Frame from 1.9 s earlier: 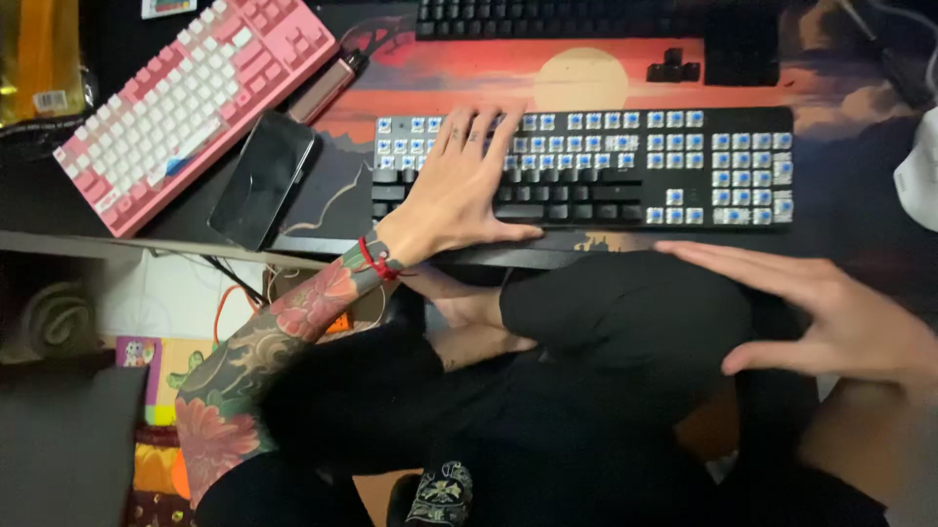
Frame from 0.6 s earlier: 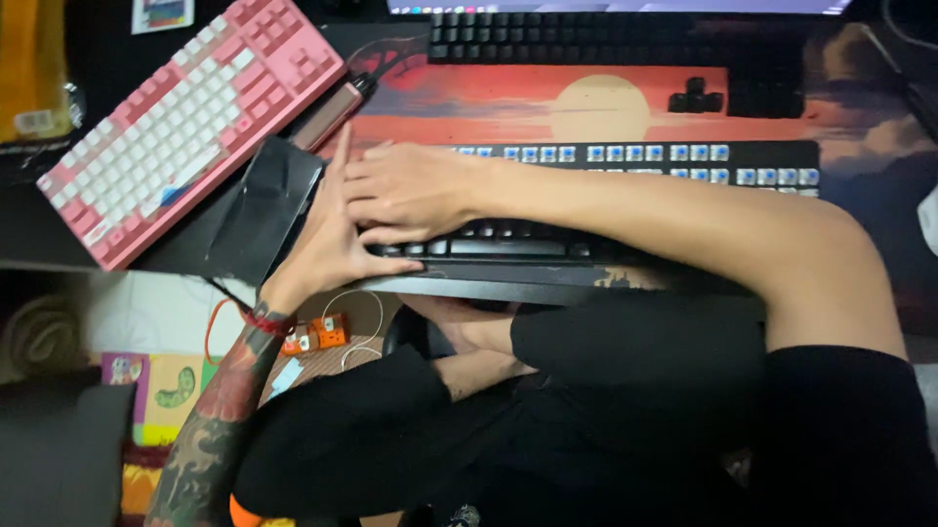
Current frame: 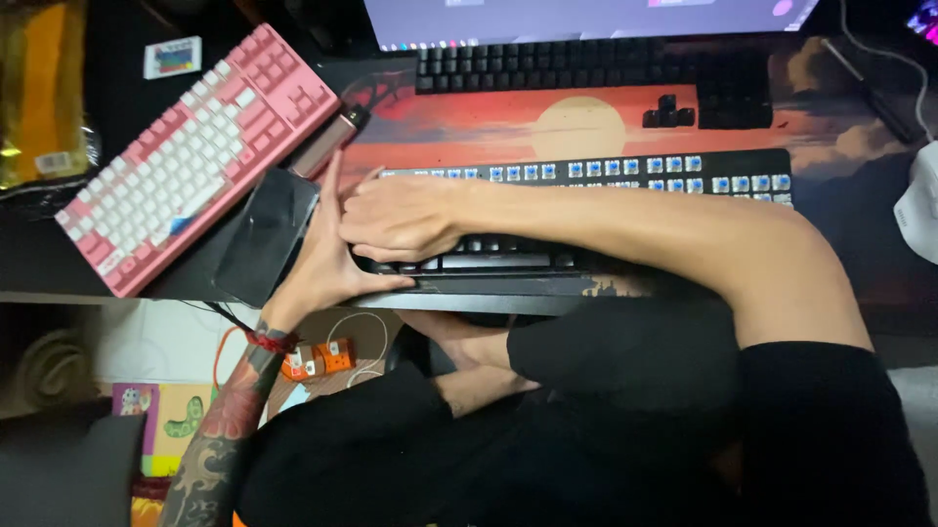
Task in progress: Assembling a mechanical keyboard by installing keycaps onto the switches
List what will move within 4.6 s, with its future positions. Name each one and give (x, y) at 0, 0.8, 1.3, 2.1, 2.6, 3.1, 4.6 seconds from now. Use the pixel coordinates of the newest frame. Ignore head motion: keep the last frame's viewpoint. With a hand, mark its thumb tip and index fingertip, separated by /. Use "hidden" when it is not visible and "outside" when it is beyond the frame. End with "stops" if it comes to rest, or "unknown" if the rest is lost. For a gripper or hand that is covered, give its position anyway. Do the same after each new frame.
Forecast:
black Caps Lock keycap: (391, 224) (391, 224) (391, 224) (436, 95) stops
wide black Shift keycap: (395, 242) (395, 242) (395, 242) (432, 129) (437, 117) (440, 111) (437, 108)
left hand: (418, 287)/(335, 147) (413, 284)/(365, 157) (389, 130)/(390, 125) (429, 106)/(411, 106) (423, 107)/(414, 99) (415, 109)/(416, 101) (417, 111)/(420, 85)
right hand: (359, 247)/(365, 237) (393, 124)/(414, 111) (440, 70)/(436, 69) (460, 139)/(464, 127) (460, 123)/(469, 105) (457, 118)/(467, 96) (455, 116)/(467, 96)

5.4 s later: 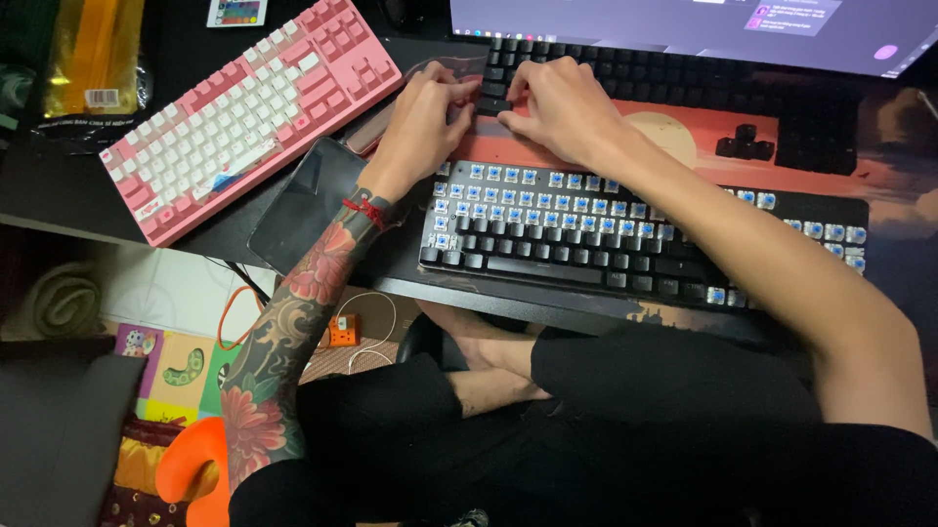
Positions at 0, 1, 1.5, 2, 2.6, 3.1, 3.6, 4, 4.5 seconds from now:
small black keycap: (463, 224) (463, 224) hidden hidden hidden (533, 120) (533, 108) (520, 98) (519, 102)
left hand: (467, 109)/(475, 85) (463, 112)/(475, 93) (450, 257)/(436, 150) (452, 290)/(432, 151) (452, 289)/(432, 153) (458, 284)/(430, 156) stops
right hand: (507, 117)/(523, 100) (500, 104)/(524, 106) (460, 233)/(475, 215) (458, 240)/(452, 207) (449, 235)/(452, 222) (535, 127)/(555, 107) (541, 114)/(546, 98) (524, 108)/(535, 92) (529, 114)/(541, 105)

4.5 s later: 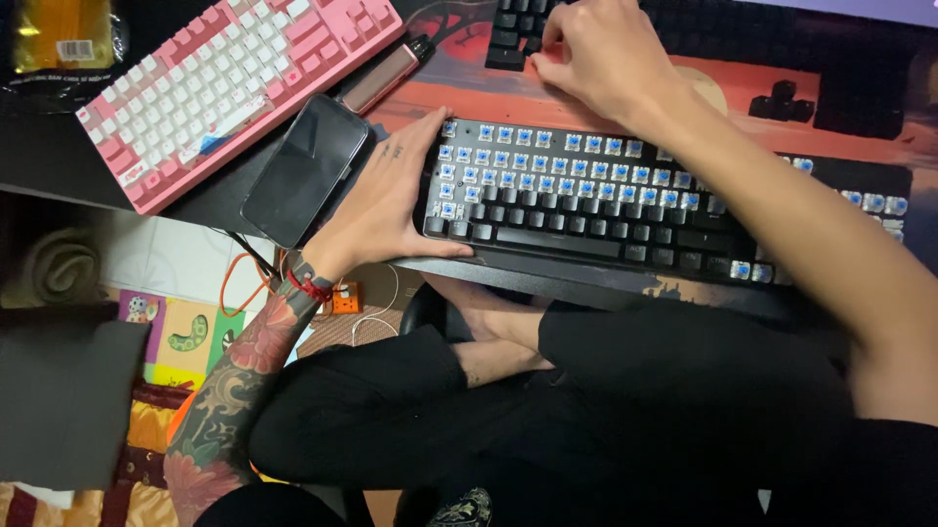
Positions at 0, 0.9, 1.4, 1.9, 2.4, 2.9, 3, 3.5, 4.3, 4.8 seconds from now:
small black keycap: (509, 195) (509, 195) (500, 191) (493, 188) (526, 115) (554, 52) (553, 49) (546, 42) stops
right hand: (543, 59)/(556, 49) (543, 55)/(548, 45) (499, 210)/(505, 187) (490, 214)/(491, 191) (514, 137)/(514, 120) (559, 59)/(557, 40) (556, 57)/(553, 42) (550, 53)/(548, 21) stops

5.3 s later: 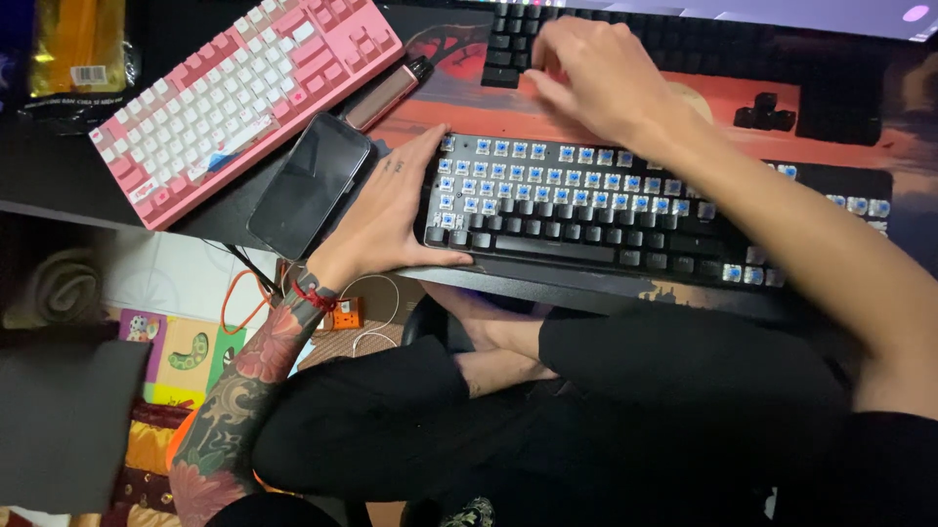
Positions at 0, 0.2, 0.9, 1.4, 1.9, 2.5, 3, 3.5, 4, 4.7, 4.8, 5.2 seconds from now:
small black keycap: (507, 206) (507, 206) (502, 211) (578, 101) (566, 97) (560, 73) stops
small black keycap: (526, 208) (526, 208) (526, 208) (526, 208) (526, 208) (526, 208) (526, 208) (526, 208) (526, 212) (533, 186) (555, 130) (578, 76)
right hand: (536, 75)/(552, 67) (524, 185)/(520, 173) (510, 228)/(517, 207) (571, 112)/(578, 83) (574, 96)/(590, 79) (571, 83)/(578, 65) (569, 82)/(577, 62) (565, 91)/(579, 75) (534, 229)/(558, 207) (532, 211)/(546, 188) (561, 143)/(553, 127) (584, 85)/(582, 65)

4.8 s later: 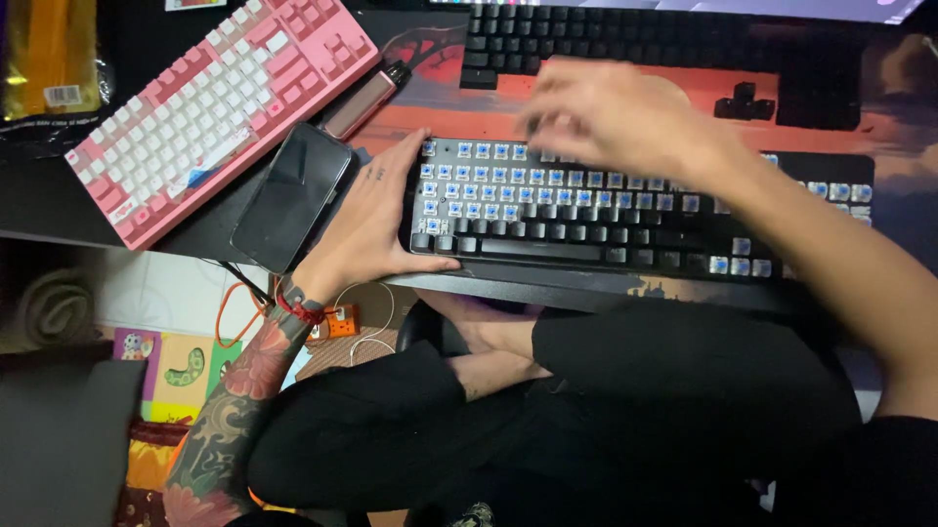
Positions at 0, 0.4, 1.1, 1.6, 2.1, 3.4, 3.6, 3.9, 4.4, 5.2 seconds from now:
small black keycap: (533, 124) (555, 68) stops
small black keycap: (529, 212) (529, 212) (529, 212) (529, 212) (523, 212) (567, 67) stops
right hand: (541, 137)/(532, 121) (562, 76)/(558, 57) (558, 69)/(554, 45) (544, 172)/(543, 158) (532, 228)/(532, 201) (578, 72)/(574, 51) (577, 74)/(574, 49) (574, 74)/(572, 50) (570, 73)/(571, 50) (549, 241)/(550, 209)

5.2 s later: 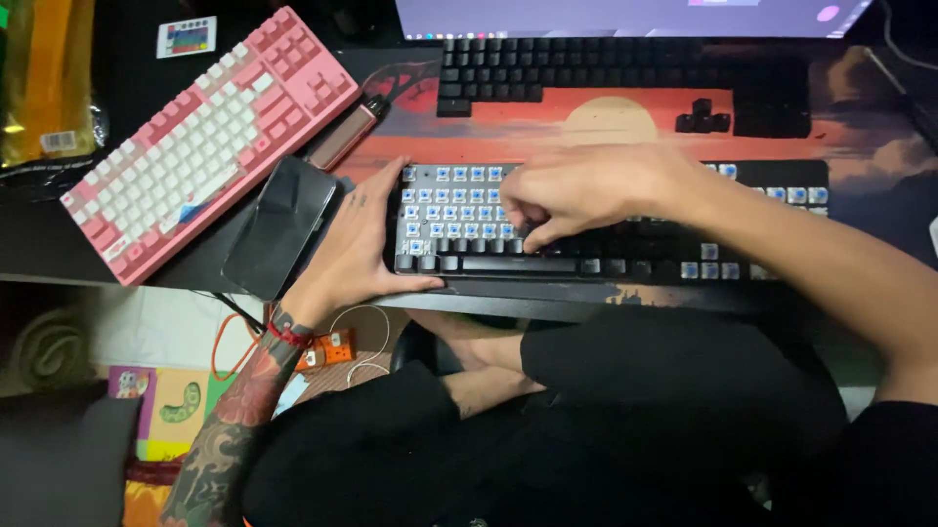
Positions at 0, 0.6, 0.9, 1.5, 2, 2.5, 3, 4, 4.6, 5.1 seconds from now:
small black keycap: (525, 228) (563, 100) (560, 93) stops
small black keycap: (546, 227) (546, 227) (546, 227) (546, 227) (546, 227) (546, 227) (544, 228) (573, 100) stops
right hand: (533, 252)/(533, 223) (575, 107)/(551, 88) (567, 100)/(563, 82) (563, 98)/(558, 71) (562, 100)/(556, 71) (562, 210)/(558, 192) (545, 253)/(552, 219) (574, 110)/(575, 81) (586, 107)/(578, 90) (580, 106)/(582, 80)

